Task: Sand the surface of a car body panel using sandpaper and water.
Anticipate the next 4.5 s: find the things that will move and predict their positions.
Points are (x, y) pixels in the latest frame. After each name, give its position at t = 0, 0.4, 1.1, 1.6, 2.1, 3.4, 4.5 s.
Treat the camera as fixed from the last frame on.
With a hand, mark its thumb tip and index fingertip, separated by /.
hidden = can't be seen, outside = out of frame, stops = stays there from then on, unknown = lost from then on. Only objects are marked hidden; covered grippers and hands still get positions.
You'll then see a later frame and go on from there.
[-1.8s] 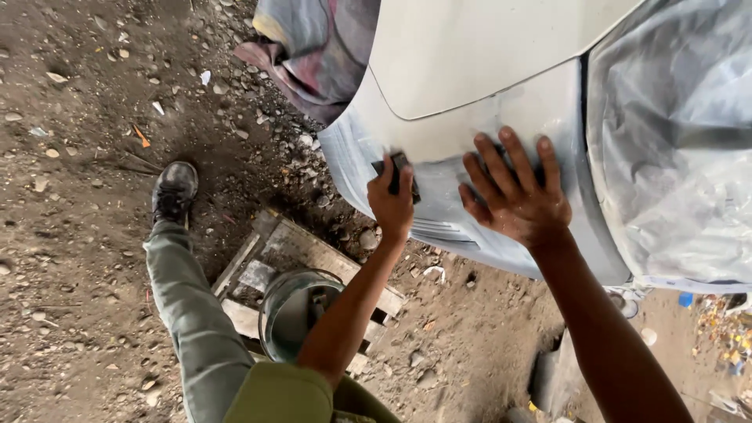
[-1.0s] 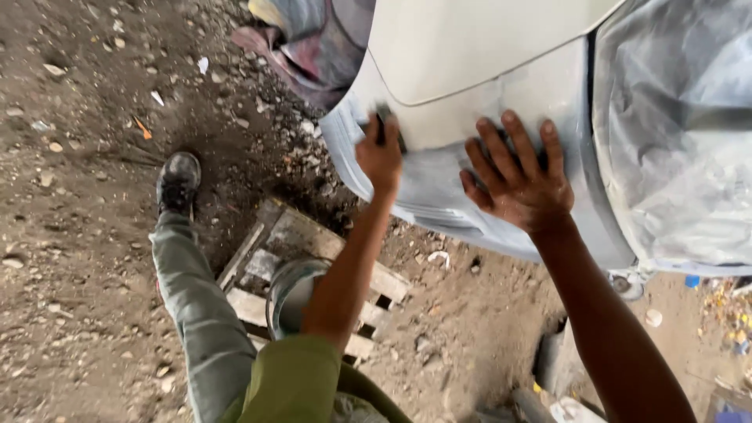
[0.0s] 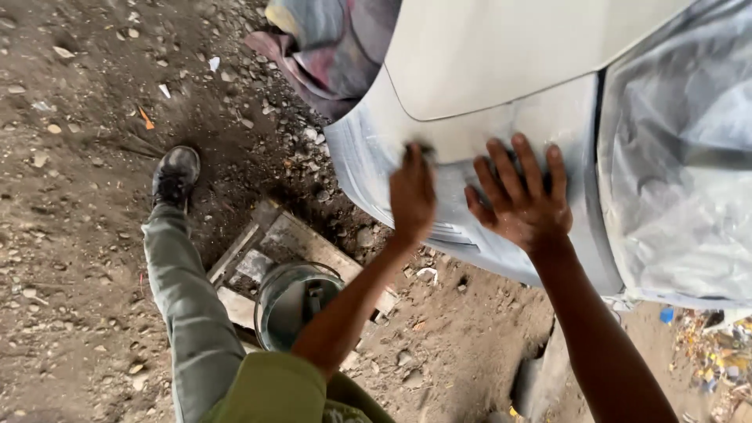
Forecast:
black sanding block wrapped in sandpaper: (417, 159) (412, 149) (388, 128) (432, 158) (400, 141) (421, 162) (426, 142)
left hand: (406, 129)/(394, 120) (423, 152)/(409, 132) (430, 161)/(420, 136) (436, 164)/(426, 141) (410, 144)/(410, 136) (422, 158)/(404, 137) (427, 144)/(411, 125)
right hand: (471, 182)/(485, 152) (469, 186)/(482, 151) (471, 184)/(485, 153) (471, 182)/(487, 153) (470, 182)/(487, 155) (471, 190)/(486, 149) (476, 167)/(487, 140)

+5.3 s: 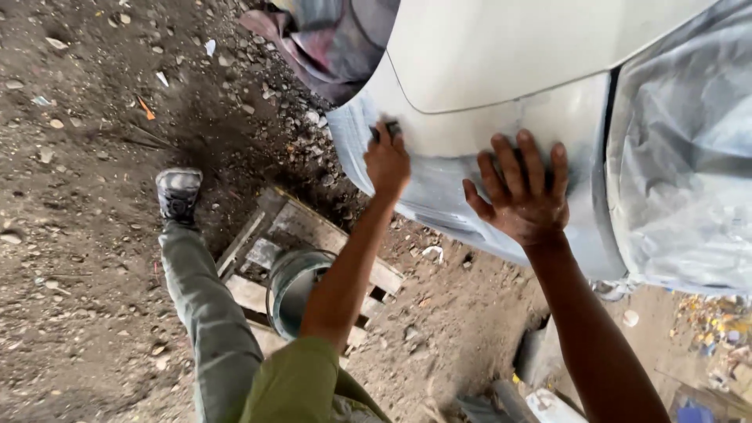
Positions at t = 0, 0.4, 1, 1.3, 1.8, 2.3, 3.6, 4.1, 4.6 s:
black sanding block wrapped in sandpaper: (385, 133) (401, 148) (420, 170) (433, 166) (395, 127) (430, 162) (430, 159) (389, 116) (416, 150)
left hand: (406, 137)/(387, 118) (417, 151)/(410, 140) (442, 181)/(419, 155) (429, 160)/(410, 139) (422, 145)/(402, 123) (429, 152)/(414, 133) (436, 155)/(419, 133) (410, 131)/(399, 119) (417, 140)/(402, 126)

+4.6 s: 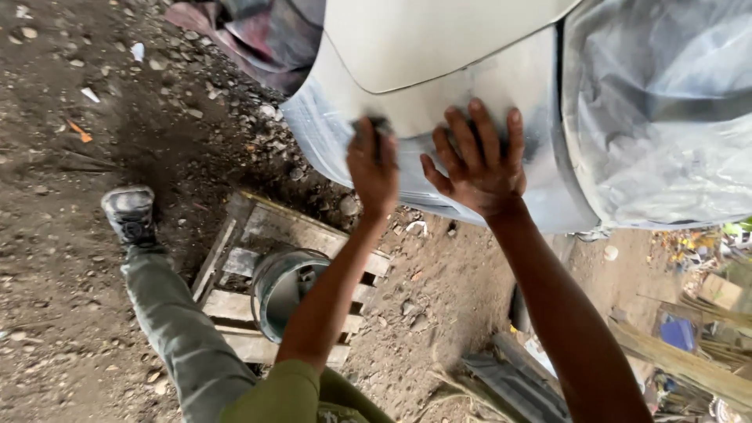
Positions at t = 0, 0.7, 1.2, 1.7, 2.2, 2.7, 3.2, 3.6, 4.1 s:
black sanding block wrapped in sandpaper: (374, 134) (350, 117) (393, 140) (384, 132) (346, 243) (308, 301) (289, 286) (321, 315) (342, 294)
left hand: (372, 124)/(354, 111) (371, 118)/(346, 104) (403, 140)/(376, 117) (401, 134)/(390, 132) (347, 245)/(333, 211) (298, 292)/(296, 281) (279, 280)/(283, 273) (319, 273)/(324, 266) (341, 261)/(345, 258)
right hand: (426, 157)/(444, 133) (432, 161)/(449, 131) (436, 159)/(455, 136) (446, 138)/(455, 126) (345, 261)/(382, 237) (310, 301)/(329, 306) (282, 288)/(296, 294) (330, 344)/(328, 327) (364, 325)/(357, 294)

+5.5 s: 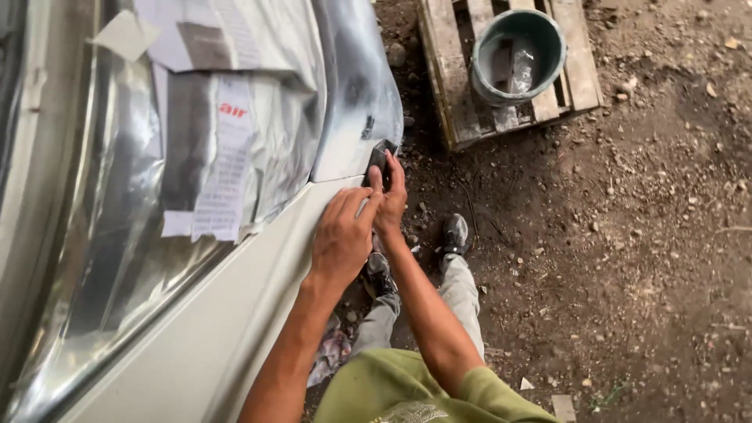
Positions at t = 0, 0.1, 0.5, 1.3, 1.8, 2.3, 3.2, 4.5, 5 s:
left hand: (369, 216)/(378, 191) (365, 217)/(377, 193) (358, 227)/(365, 206) (357, 236)/(361, 220) (353, 239)/(355, 221) (356, 235)/(361, 216) (360, 232)/(363, 216) stops
right hand: (380, 160)/(387, 149) (385, 158)/(390, 148) (380, 162)/(386, 151) (384, 161)/(389, 154) (375, 175)/(383, 165) (374, 172)/(382, 158) (374, 169)/(383, 155) (381, 160)/(385, 151) (372, 174)/(377, 160)

